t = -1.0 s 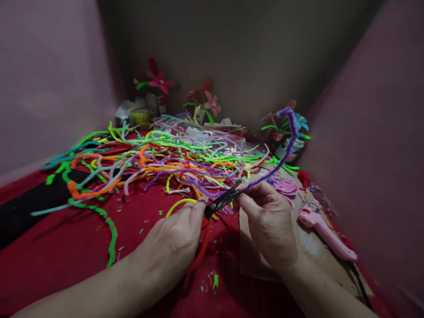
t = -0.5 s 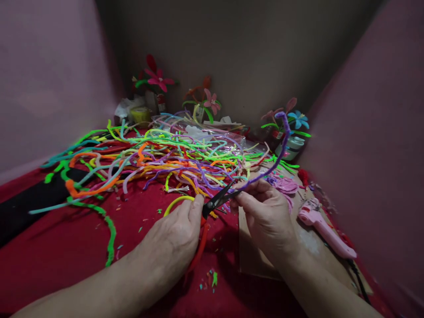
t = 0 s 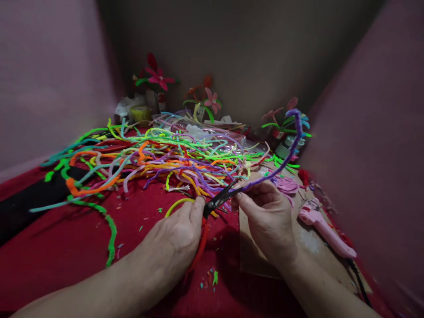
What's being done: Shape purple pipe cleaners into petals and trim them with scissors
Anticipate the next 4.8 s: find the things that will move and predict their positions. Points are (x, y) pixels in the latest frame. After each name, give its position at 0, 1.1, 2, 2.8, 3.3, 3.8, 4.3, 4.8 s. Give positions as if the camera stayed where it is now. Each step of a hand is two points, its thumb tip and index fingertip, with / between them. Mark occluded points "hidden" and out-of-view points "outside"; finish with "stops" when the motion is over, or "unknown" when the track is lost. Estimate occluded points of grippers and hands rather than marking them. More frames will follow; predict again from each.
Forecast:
red and yellow handled scissors: (205, 213) (204, 214) (174, 179) (165, 182) stops
twisted purple pipe cleaner: (284, 164) (262, 164) (250, 185) (228, 190) (239, 187) (242, 186) (238, 185) (235, 187)
left hand: (186, 223)/(202, 204) (185, 226)/(203, 212) (205, 192)/(198, 176) (187, 184)/(193, 179) (193, 193)/(198, 185) (192, 191)/(199, 185) (192, 189)/(198, 185) (195, 190)/(198, 189)
right hand: (234, 193)/(241, 190) (236, 193)/(245, 177) (223, 207)/(226, 200) (225, 201)/(220, 200) (231, 198)/(232, 199) (229, 195)/(231, 196) (221, 201)/(223, 193) (215, 207)/(217, 198)

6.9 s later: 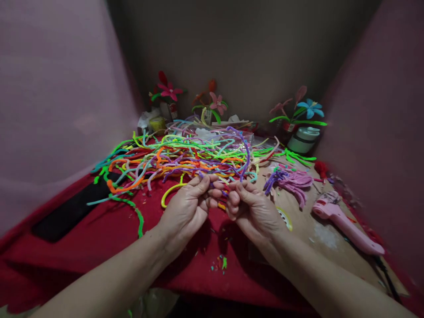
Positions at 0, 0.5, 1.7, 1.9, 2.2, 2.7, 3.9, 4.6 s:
twisted purple pipe cleaner: (242, 173) (244, 171) (251, 173) (247, 177) (239, 181) (232, 195) (232, 188) (233, 182)
left hand: (210, 178)/(214, 176) (201, 176)/(207, 173) (231, 190)/(230, 199) (224, 190)/(224, 201) (226, 193)/(226, 192) (231, 200)/(231, 203) (232, 201)/(232, 203) (226, 192)/(217, 201)
right hand: (235, 183)/(234, 187) (235, 184)/(233, 187) (241, 179)/(239, 177) (245, 177)/(240, 177) (236, 181)/(236, 177) (248, 177)/(248, 182) (241, 175)/(245, 176) (241, 173)/(239, 176)

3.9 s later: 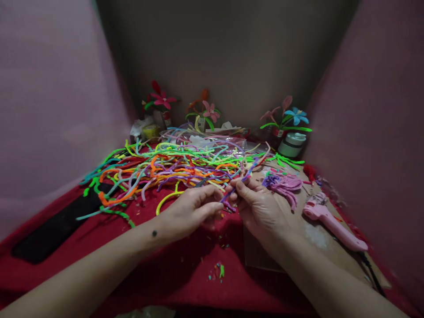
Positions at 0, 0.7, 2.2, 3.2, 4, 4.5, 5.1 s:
twisted purple pipe cleaner: (227, 196) (227, 190) (217, 180) (216, 180) (221, 182) (212, 181) (224, 177)
left hand: (227, 209)/(227, 210) (220, 200)/(212, 210) unknown
right hand: (235, 183)/(238, 183) (235, 181)/(233, 183) (255, 165)/(255, 164) (262, 160)/(268, 164) (268, 165)/(281, 160) (255, 166)/(257, 167) (260, 168)/(260, 165)

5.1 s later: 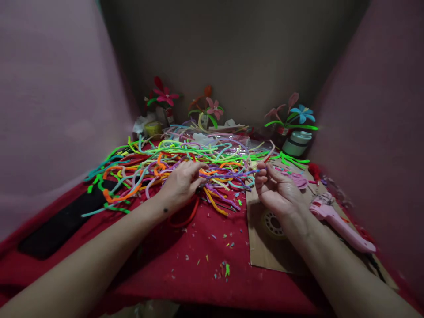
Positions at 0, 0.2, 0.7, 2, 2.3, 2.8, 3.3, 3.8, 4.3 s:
twisted purple pipe cleaner: (229, 175) (231, 175) (233, 180) (232, 196) (229, 203) (230, 205) (227, 202) stops
left hand: (205, 179)/(208, 169) (207, 177)/(208, 178) (220, 185)/(220, 190) (233, 202)/(234, 210) (226, 208)/(228, 214) (225, 209)/(227, 214) (228, 205)/(228, 215) (220, 211)/(223, 212) (221, 207)/(225, 216)
right hand: (266, 167)/(267, 163) (266, 166)/(267, 162) (247, 176)/(244, 172) (238, 190)/(241, 186) (236, 193)/(240, 189) (237, 194)/(238, 193) (229, 202)/(234, 197) (232, 212)/(235, 218) (232, 206)/(237, 208)

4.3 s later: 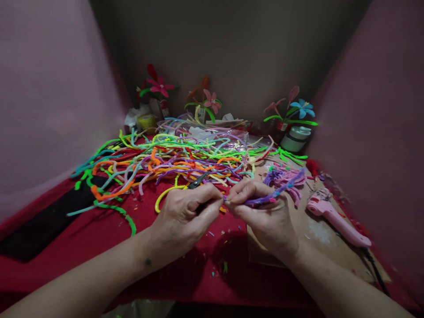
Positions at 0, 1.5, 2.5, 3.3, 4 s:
red and yellow handled scissors: (189, 187) (189, 187) (189, 190) (184, 190) (204, 197)
twisted purple pipe cleaner: (226, 200) (226, 202) (233, 217) (231, 221) (235, 222)
left hand: (220, 204)/(224, 213) (223, 206)/(221, 221) (187, 193)/(183, 193) (181, 204)/(188, 188) (195, 202)/(207, 189)
right hand: (231, 203)/(236, 206) (235, 184)/(238, 191) (237, 185)/(236, 185) (232, 189)/(235, 187) (231, 192)/(234, 193)

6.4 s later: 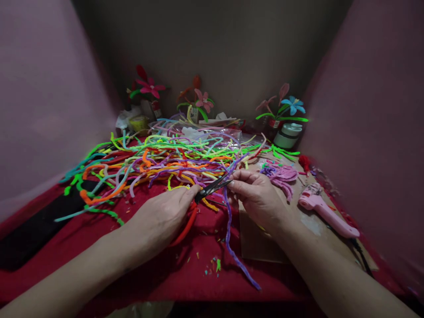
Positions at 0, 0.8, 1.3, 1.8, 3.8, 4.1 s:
twisted purple pipe cleaner: (229, 214) (244, 212) (247, 211) (249, 213) (247, 209) (247, 208)
right hand: (227, 184)/(229, 186) (231, 193)/(233, 190) (235, 195)/(236, 193) (235, 196)/(237, 195) (236, 194)/(236, 192) (238, 194)/(238, 195)

